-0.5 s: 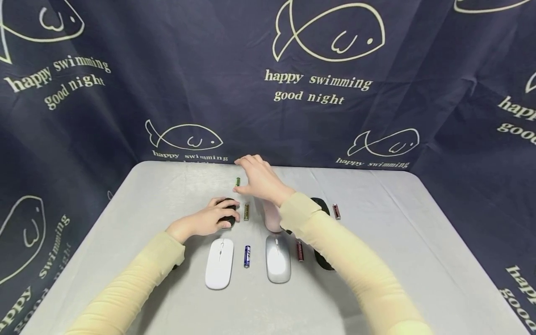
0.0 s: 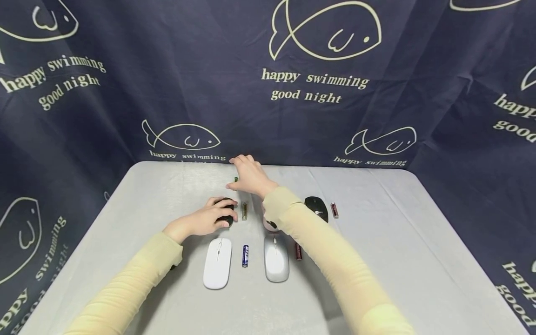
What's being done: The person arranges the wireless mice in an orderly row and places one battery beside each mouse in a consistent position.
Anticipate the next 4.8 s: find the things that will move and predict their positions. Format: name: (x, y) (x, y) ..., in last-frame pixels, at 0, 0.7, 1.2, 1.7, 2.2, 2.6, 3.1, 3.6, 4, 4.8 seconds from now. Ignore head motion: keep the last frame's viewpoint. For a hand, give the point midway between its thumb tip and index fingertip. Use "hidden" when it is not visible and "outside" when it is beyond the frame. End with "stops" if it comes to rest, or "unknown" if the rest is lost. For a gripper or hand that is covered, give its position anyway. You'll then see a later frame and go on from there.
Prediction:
green battery: (236, 181) (235, 182) hidden hidden hidden hidden (249, 172) (261, 167) (275, 166) (314, 179)
right hand: (232, 173) (233, 180) (234, 185) (238, 186) (239, 187) (240, 180) (249, 173) (260, 169) (274, 169) (314, 181)

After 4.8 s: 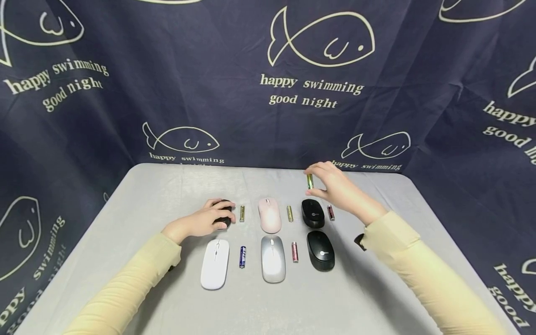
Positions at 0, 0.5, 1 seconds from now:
green battery: (310, 181) (331, 199) (343, 224)
right hand: (311, 183) (332, 201) (344, 227)

